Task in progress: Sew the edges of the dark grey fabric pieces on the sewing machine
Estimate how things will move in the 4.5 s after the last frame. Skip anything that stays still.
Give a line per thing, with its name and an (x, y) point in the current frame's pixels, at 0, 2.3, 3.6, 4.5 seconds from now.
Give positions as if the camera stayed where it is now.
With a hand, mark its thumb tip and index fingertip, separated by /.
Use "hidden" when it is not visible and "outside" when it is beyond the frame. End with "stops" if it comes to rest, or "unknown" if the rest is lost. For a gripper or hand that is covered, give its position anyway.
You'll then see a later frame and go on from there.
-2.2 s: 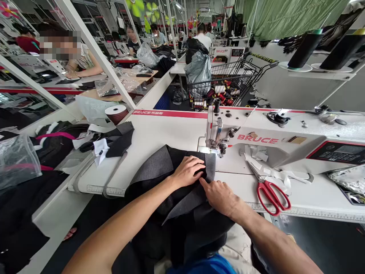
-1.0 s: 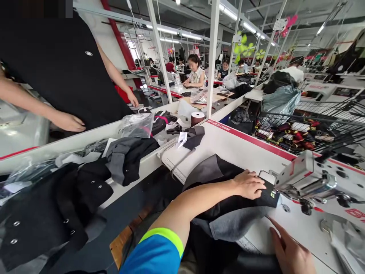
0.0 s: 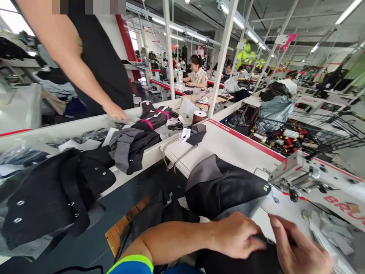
dark grey fabric garment with eyelets: (220, 205) (235, 179) (230, 189) (230, 189)
left hand: (266, 250)/(269, 243) (252, 142)/(245, 141) (246, 177)/(259, 177) (263, 181)/(257, 178)

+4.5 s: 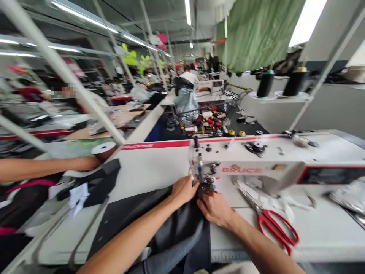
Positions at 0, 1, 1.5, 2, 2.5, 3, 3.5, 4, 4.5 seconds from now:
dark grey fabric garment with eyelets: (168, 228) (157, 243) (165, 236) (164, 235) (163, 234) (165, 235) (165, 232) (160, 230) (158, 227)
left hand: (198, 182)/(195, 182) (199, 202)/(199, 200) (202, 193)/(196, 200) (199, 196)/(195, 201) (200, 196)/(195, 200) (200, 197)/(196, 201) (202, 194)/(197, 199) (199, 191)/(194, 194) (198, 186)/(192, 190)
right hand: (198, 201)/(203, 207) (200, 234)/(205, 243) (205, 228)/(206, 221) (211, 220)/(202, 211) (211, 217)/(203, 215) (206, 220)/(202, 207) (205, 221)/(202, 214) (200, 216)/(198, 210) (198, 209)/(195, 203)

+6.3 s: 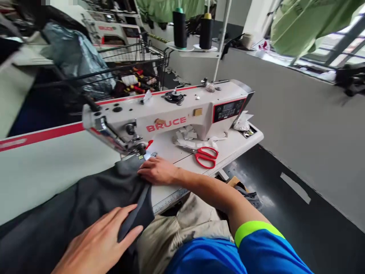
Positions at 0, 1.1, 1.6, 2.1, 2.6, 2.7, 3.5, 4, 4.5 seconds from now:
dark grey fabric garment with eyelets: (94, 205) (69, 258) (73, 259) (71, 249) (68, 244) (65, 242) (79, 233) (70, 231) (64, 219)
left hand: (133, 221)/(134, 206) (105, 213)/(98, 217) (57, 203)/(65, 183) (53, 153)/(71, 157) (121, 215)/(124, 218) (137, 217)/(139, 218) (150, 209)/(155, 208) (149, 208)/(152, 212) (145, 200)/(149, 201)
right hand: (141, 177)/(141, 174) (130, 248)/(133, 248) (150, 238)/(142, 240) (144, 247)/(136, 248) (147, 247)/(133, 253) (146, 248)/(133, 255) (150, 250)/(132, 256) (152, 245)/(140, 246) (144, 231)/(133, 234)

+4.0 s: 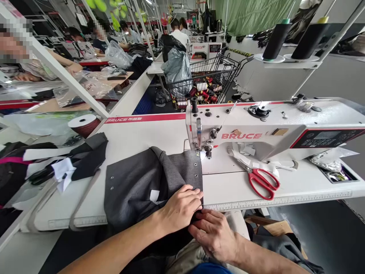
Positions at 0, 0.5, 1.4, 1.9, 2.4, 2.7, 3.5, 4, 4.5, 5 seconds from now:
dark grey fabric garment with eyelets: (154, 189) (153, 178) (155, 168) (157, 167) (157, 168) (153, 172) (153, 173) (161, 174) (162, 174) (165, 171)
left hand: (200, 203)/(200, 207) (198, 193)/(199, 196) (198, 173)/(200, 173) (198, 166)/(200, 165) (196, 164)/(196, 165) (170, 175)/(180, 165) (196, 181)/(199, 183) (183, 210)/(189, 210) (182, 207)/(191, 202) (185, 206)/(189, 206)
right hand: (199, 240)/(187, 232) (195, 222)/(185, 217) (196, 194)/(187, 193) (196, 188)/(189, 188) (198, 188)/(190, 187) (189, 204)/(185, 189) (177, 221)/(173, 223) (191, 227)/(188, 227) (193, 215)/(189, 214) (194, 218)/(190, 215)

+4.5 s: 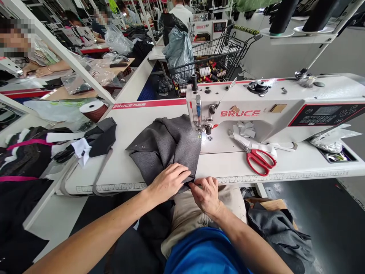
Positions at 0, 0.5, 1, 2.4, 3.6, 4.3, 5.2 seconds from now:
dark grey fabric garment with eyelets: (165, 151) (168, 148) (166, 148) (167, 147) (164, 133) (165, 131) (166, 130)
left hand: (183, 178)/(191, 174) (185, 178)/(190, 178) (184, 175)/(194, 170) (191, 166)/(198, 166) (196, 145)/(198, 147) (191, 150)/(196, 150) (187, 151)/(191, 152)
right hand: (193, 186)/(189, 185) (194, 188)/(190, 186) (194, 188)/(190, 186) (200, 185)/(193, 184) (200, 165)/(192, 161) (199, 164)/(195, 161) (199, 165)/(195, 160)

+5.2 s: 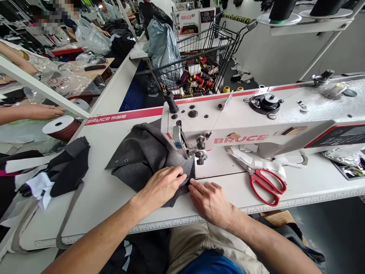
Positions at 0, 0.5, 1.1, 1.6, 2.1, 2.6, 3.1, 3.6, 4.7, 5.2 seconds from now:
dark grey fabric garment with eyelets: (149, 156) (146, 156) (147, 155) (147, 156) (147, 154) (145, 150) (145, 146) stops
left hand: (178, 181)/(184, 180) (181, 180)/(186, 180) (184, 181)/(190, 181) (187, 181)/(193, 182) (188, 181)/(194, 179) (188, 171)/(193, 171) (188, 168)/(194, 166) (187, 165)/(192, 162) stops
right hand: (194, 197)/(190, 189) (194, 197)/(189, 189) (194, 197)/(189, 190) (194, 197)/(191, 193) (193, 194)/(191, 193) (193, 185)/(189, 182) (191, 182)/(188, 178) (191, 178)/(187, 173) stops

